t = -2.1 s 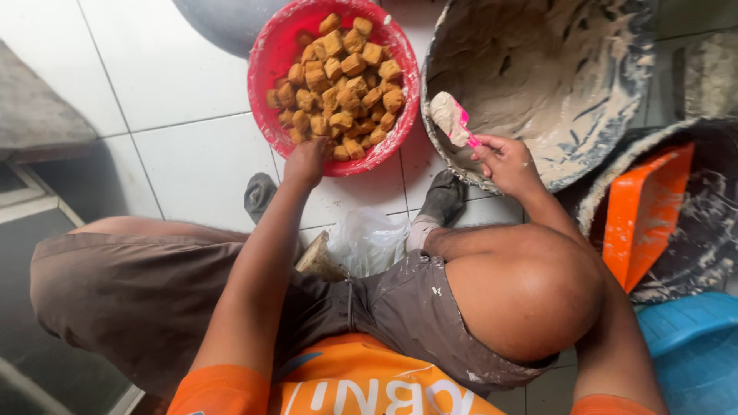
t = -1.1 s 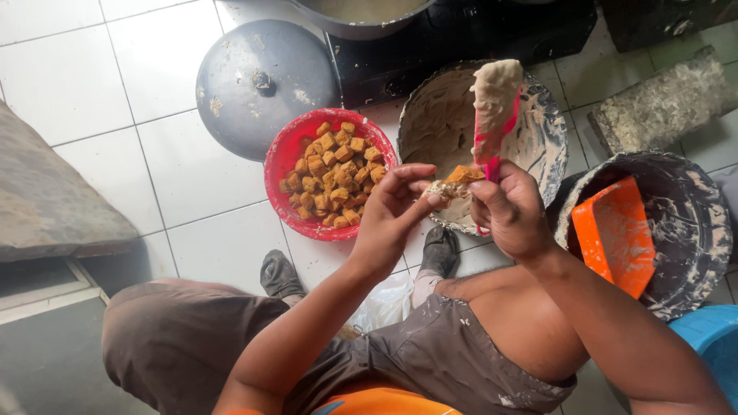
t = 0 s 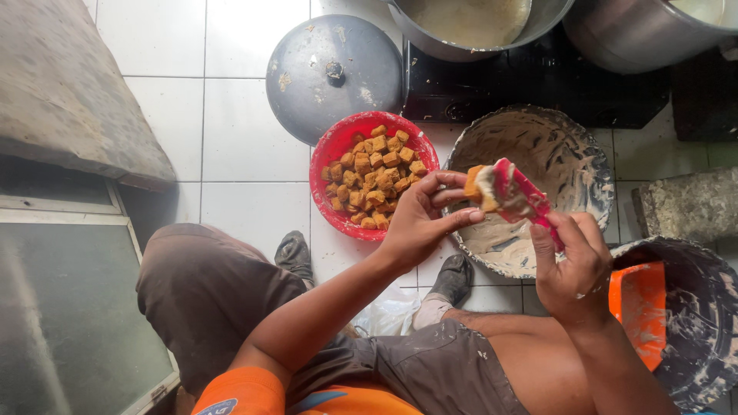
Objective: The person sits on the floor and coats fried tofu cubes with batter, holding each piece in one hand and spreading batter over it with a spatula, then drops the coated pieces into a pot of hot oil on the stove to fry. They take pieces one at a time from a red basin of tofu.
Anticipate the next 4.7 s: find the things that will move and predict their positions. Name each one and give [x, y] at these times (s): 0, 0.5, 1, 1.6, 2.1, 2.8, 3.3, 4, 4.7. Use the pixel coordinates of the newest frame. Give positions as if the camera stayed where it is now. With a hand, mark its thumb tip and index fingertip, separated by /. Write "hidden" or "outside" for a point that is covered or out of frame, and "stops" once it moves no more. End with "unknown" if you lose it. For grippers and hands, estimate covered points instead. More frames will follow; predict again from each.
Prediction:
pink spatula: [525, 202] [522, 208] [556, 170] [609, 180] [599, 179] [554, 183] [566, 176] [525, 190] [531, 190]
fried tofu cube: [480, 184] [466, 174] [440, 130] hidden hidden hidden hidden hidden hidden
fried tofu cube: hidden hidden hidden hidden hidden [513, 217] [502, 210] [490, 192] [461, 165]
left hand: [476, 214]/[472, 184] [461, 191]/[458, 168] [445, 127]/[448, 123] [369, 216]/[365, 194] [381, 205]/[375, 194] [513, 232]/[518, 197] [497, 209]/[497, 202] [491, 207]/[480, 159] [475, 179]/[439, 121]
right hand: [533, 225]/[543, 216] [538, 231]/[539, 226] [572, 212]/[548, 213] [622, 214]/[578, 228] [607, 217]/[567, 227] [521, 234]/[529, 216] [537, 223]/[534, 214] [538, 211]/[533, 209] [542, 211]/[556, 204]

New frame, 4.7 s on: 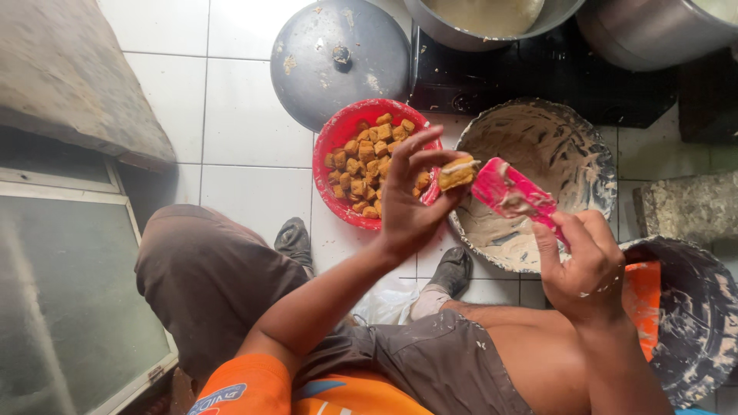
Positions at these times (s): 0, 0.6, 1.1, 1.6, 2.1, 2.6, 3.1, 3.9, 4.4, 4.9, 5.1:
pink spatula: [527, 201] [525, 183] [550, 176] [653, 190] [501, 239] [457, 229] [551, 191] [581, 181] [567, 189] [527, 192] [541, 196]
fried tofu cube: [457, 174] [442, 170] outside hidden hidden hidden hidden hidden hidden hidden hidden
fried tofu cube: hidden hidden hidden hidden hidden hidden [371, 182] [527, 221] [505, 201] [495, 183] [495, 184]
left hand: [470, 189]/[437, 129] [444, 184]/[430, 148] [447, 34]/[424, 28] [368, 209]/[362, 187] [358, 221]/[355, 193] [356, 211]/[354, 196] [385, 183]/[376, 175] [512, 207]/[513, 208] [489, 189]/[494, 197] [473, 186]/[487, 163] [488, 208]/[479, 162]
right hand: [536, 223]/[551, 215] [540, 213]/[521, 217] [563, 215]/[536, 214] [648, 223]/[617, 220] [507, 253]/[507, 251] [460, 237]/[456, 230] [556, 220]/[549, 215] [540, 225]/[539, 223] [557, 227]/[531, 232] [548, 221]/[545, 214] [549, 222]/[561, 215]

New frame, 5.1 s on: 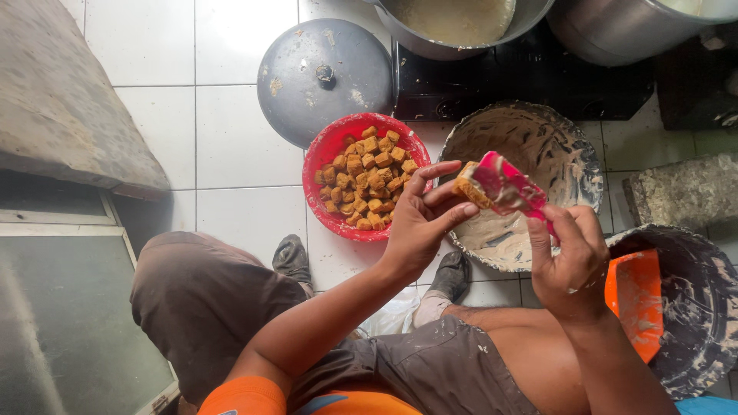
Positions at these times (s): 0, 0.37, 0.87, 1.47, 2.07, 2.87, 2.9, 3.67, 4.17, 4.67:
pink spatula: [519, 194] [513, 206] [525, 190] [534, 189] [576, 176] [534, 191] [536, 192] [519, 210] [511, 206] [516, 202]
fried tofu cube: [473, 186] [449, 182] [403, 187] hidden hidden hidden hidden hidden hidden hidden
fried tofu cube: hidden hidden hidden hidden hidden [497, 234] [498, 232] [484, 206] [476, 209] [416, 159]
left hand: [468, 209]/[457, 166] [455, 198]/[437, 150] [406, 181]/[400, 175] [376, 161]/[366, 140] [369, 218]/[363, 209] [486, 219]/[479, 233] [486, 220]/[480, 235] [469, 205]/[473, 205] [477, 225]/[466, 179] [424, 162]/[412, 123]
right hand: [529, 218]/[540, 210] [526, 227]/[536, 216] [545, 221]/[520, 225] [552, 220]/[513, 229] [584, 209]/[547, 213] [497, 248]/[513, 222] [500, 246]/[513, 223] [540, 231]/[501, 240] [522, 228]/[528, 221] [527, 222]/[534, 217]

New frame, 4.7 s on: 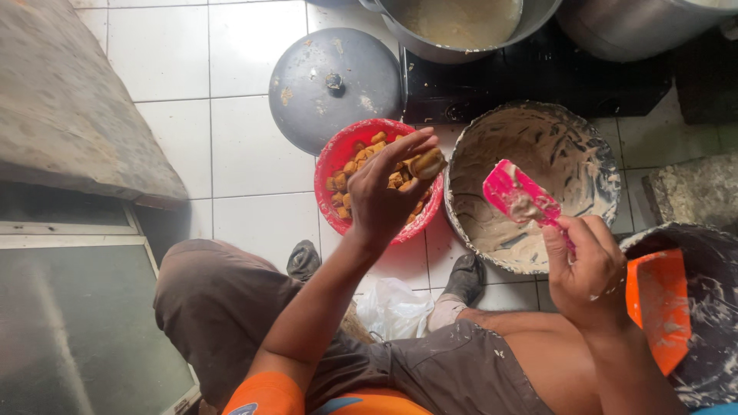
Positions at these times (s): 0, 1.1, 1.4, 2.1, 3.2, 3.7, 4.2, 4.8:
pink spatula: [530, 205] [531, 197] [613, 201] [521, 243] [577, 174] [633, 175] [600, 191] [554, 192]
fried tofu cube: [428, 165] [413, 35] hidden hidden hidden hidden hidden hidden
fried tofu cube: hidden hidden hidden hidden [477, 208] [577, 224] [538, 244] [529, 182]
left hand: [436, 168]/[423, 130] [406, 66]/[390, 59] [375, 126]/[376, 121] [342, 220]/[344, 209] [473, 220]/[481, 201] [575, 238]/[558, 224] [542, 246]/[536, 246] [520, 201]/[523, 178]
right hand: [543, 225]/[550, 219] [556, 233]/[528, 238] [625, 241]/[582, 237] [531, 256]/[533, 257] [587, 200]/[573, 211] [587, 228]/[589, 218] [561, 244]/[561, 237] [574, 229]/[560, 224]

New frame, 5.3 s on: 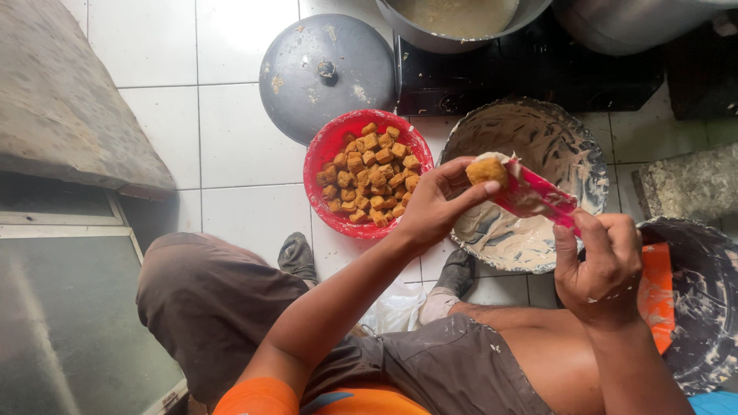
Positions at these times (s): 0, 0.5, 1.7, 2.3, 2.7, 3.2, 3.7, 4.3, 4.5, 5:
pink spatula: [540, 198] [509, 214] [598, 188] [622, 198] [611, 185] [557, 202] [595, 198] [521, 215] [526, 209] [528, 214]
fried tofu cube: [487, 172] [469, 181] hidden hidden hidden hidden hidden hidden hidden hidden
fried tofu cube: hidden hidden hidden hidden hidden [481, 199] [537, 252] [481, 215] [510, 219] [493, 218]
left hand: [494, 188]/[498, 166] [472, 194]/[478, 168] [451, 84]/[452, 67] [355, 182]/[348, 162] [355, 181]/[347, 175] [482, 204]/[475, 194] [524, 245]/[534, 246] [492, 216]/[487, 223] [504, 253]/[502, 216] [504, 234]/[500, 198]
right hand: [558, 225]/[575, 216] [531, 238]/[539, 227] [613, 227]/[573, 237] [634, 237]/[590, 245] [616, 225]/[577, 230] [522, 257]/[528, 244] [563, 251]/[562, 245] [545, 246]/[512, 258] [538, 242]/[519, 246] [531, 239]/[542, 238]

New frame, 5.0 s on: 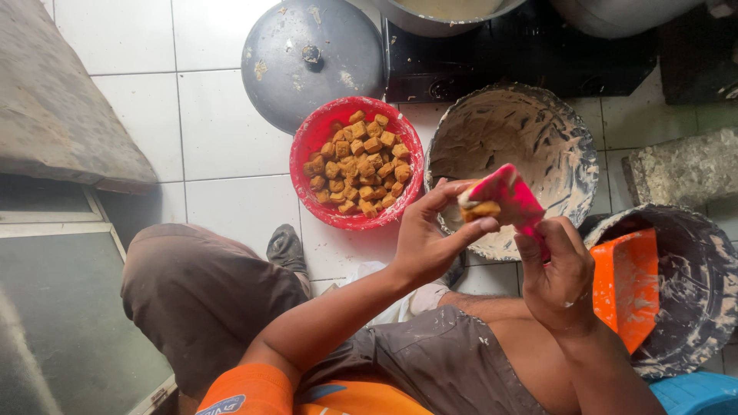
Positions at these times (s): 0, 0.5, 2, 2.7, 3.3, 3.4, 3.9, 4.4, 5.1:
pink spatula: [515, 205] [477, 222] [638, 186] [543, 225] [476, 260] [476, 259] [541, 218] [619, 170] [621, 166]
fried tofu cube: [480, 210] [446, 169] hidden hidden hidden hidden hidden hidden hidden
left hand: [491, 226]/[486, 189] [445, 175]/[441, 159] [356, 191]/[341, 173] [339, 228]/[338, 212] [343, 222]/[341, 212] [342, 223]/[340, 214] [342, 218]/[341, 195] [347, 193]/[344, 186] [349, 181]/[337, 175]
right hand: [518, 231]/[529, 230] [502, 247]/[512, 236] [633, 227]/[608, 225] [552, 242]/[556, 242] [502, 269]/[488, 261] [500, 272]/[487, 263] [557, 240]/[547, 239] [611, 208]/[597, 216] [598, 191]/[591, 203]

